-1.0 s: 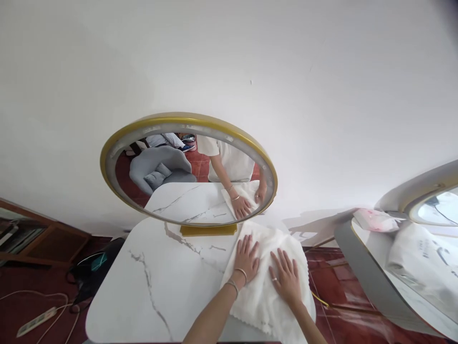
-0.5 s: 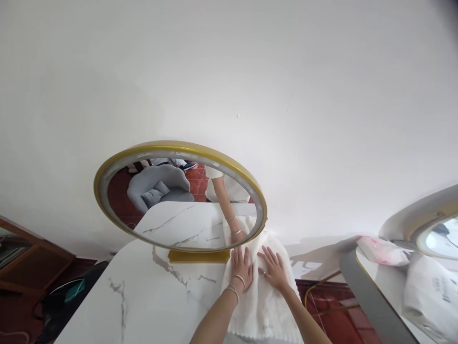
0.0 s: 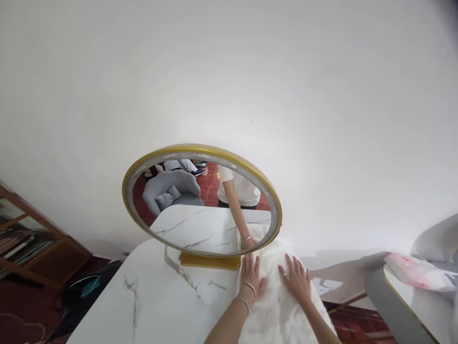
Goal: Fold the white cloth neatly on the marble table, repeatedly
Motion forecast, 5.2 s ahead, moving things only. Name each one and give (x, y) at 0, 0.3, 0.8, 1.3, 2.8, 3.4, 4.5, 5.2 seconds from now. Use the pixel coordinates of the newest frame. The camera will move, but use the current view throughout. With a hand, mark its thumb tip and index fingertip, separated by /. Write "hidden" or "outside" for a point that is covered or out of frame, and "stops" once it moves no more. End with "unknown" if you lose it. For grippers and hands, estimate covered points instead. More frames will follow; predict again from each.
white cloth: (276, 296) (274, 321) outside outside (249, 236) (242, 200) (235, 196) (229, 260)
left hand: (267, 280)/(257, 257) (263, 321)/(255, 290) (233, 296)/(232, 281) (240, 312)/(243, 314) (214, 223)/(219, 215) (254, 178)/(265, 172) (274, 178)/(263, 179) (218, 257)/(228, 257)
right hand: (281, 268)/(287, 256) (277, 302)/(283, 284) (286, 331)/(283, 326) (253, 319)/(249, 306) (304, 243)/(301, 237) (265, 202)/(280, 193) (275, 197)/(281, 187) (244, 258)/(250, 262)

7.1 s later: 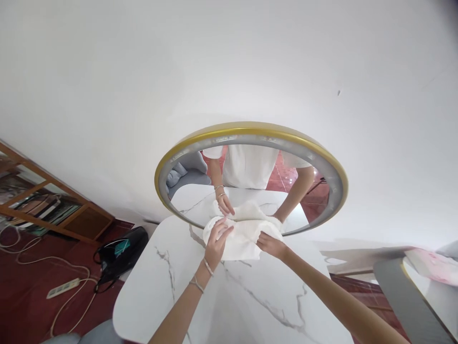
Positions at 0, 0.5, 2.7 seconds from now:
white cloth: (242, 239) (267, 156) (205, 204)
left hand: (225, 234)/(235, 229) (285, 134)/(304, 129) (179, 219)/(171, 207)
right hand: (257, 235)/(250, 235) (284, 186)/(282, 165) (200, 214)/(187, 213)

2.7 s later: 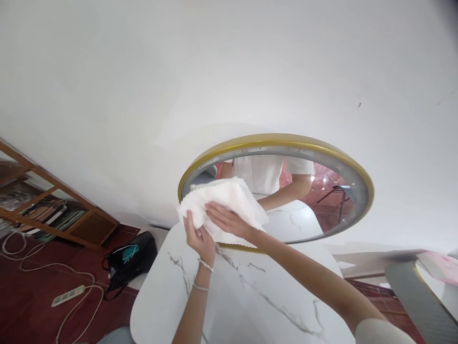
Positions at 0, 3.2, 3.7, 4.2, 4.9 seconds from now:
white cloth: (222, 208) (318, 182) (302, 240) (281, 276) (286, 306)
left hand: (198, 224)/(189, 212) (298, 170)/(302, 164) (284, 235)/(286, 241) (257, 279)/(264, 272) (293, 296)/(292, 293)

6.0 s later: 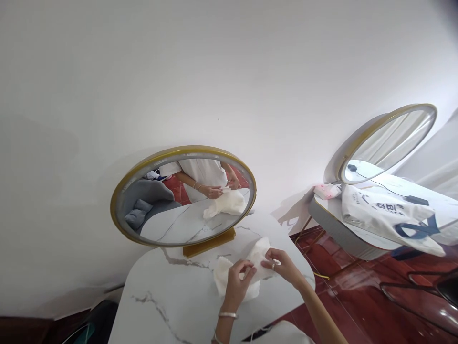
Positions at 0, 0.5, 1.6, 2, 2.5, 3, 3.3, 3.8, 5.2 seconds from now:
white cloth: (245, 270) (245, 272) (256, 271) (260, 257) (250, 293) (243, 282) (246, 283) (258, 266) (282, 278)
left hand: (256, 268)/(256, 268) (259, 266)/(258, 265) (221, 268)/(221, 263) (215, 260)/(214, 265) (186, 304)/(181, 317) (219, 262)/(222, 254) (226, 256)/(226, 244) (239, 246)/(236, 233) (272, 256)/(265, 241)
right hand: (261, 262)/(269, 264) (258, 263)/(263, 265) (289, 230)/(289, 229) (295, 215)/(295, 213) (319, 254)/(320, 255) (254, 243)/(251, 238) (247, 250)/(245, 240) (257, 240)/(254, 230) (287, 280)/(280, 258)

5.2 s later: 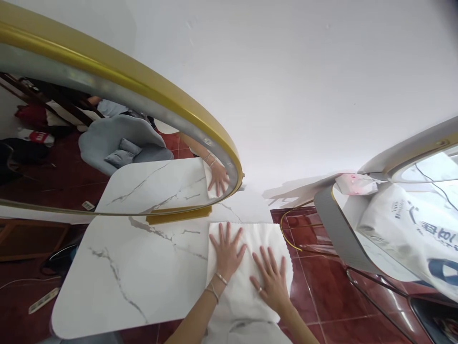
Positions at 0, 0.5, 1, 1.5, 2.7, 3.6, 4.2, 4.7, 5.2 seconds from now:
white cloth: (247, 272) (243, 230) (247, 263) (245, 262) (178, 269) (157, 267) (189, 268) (196, 268) (149, 275)
left hand: (245, 244)/(243, 227) (254, 203)/(257, 194) (251, 293)/(253, 271) (228, 256)/(229, 243) (165, 231)/(163, 218) (162, 218)/(163, 207) (182, 256)/(183, 242) (190, 288)/(189, 266) (147, 293)/(146, 272)
right hand: (253, 272)/(254, 251) (248, 220)/(249, 205) (258, 273)/(261, 254) (258, 238)/(263, 226) (176, 236)/(175, 221) (164, 236)/(169, 220) (193, 245)/(192, 229) (196, 293)/(197, 271) (156, 271)/(157, 253)

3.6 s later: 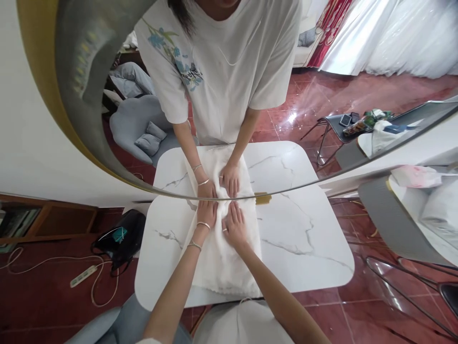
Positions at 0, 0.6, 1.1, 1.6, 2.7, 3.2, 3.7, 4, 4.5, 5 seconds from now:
white cloth: (223, 248) (256, 250) (262, 250) (217, 255) (209, 244) (191, 236) (175, 248) (187, 240) (185, 232) (180, 278)
left hand: (217, 202)/(214, 191) (246, 238)/(244, 225) (257, 268)/(254, 248) (215, 271)/(212, 252) (209, 258)/(206, 239) (189, 199)/(188, 188) (162, 225)/(161, 211) (186, 217)/(185, 202) (179, 209)/(179, 197) (169, 295)/(167, 275)
right hand: (224, 220)/(229, 204) (254, 229)/(252, 213) (265, 273)/(267, 253) (224, 252)/(222, 235) (208, 222)/(209, 207) (194, 205)/(200, 194) (166, 224)/(162, 210) (191, 217)/(193, 203) (181, 209)/(185, 195) (179, 264)/(172, 251)

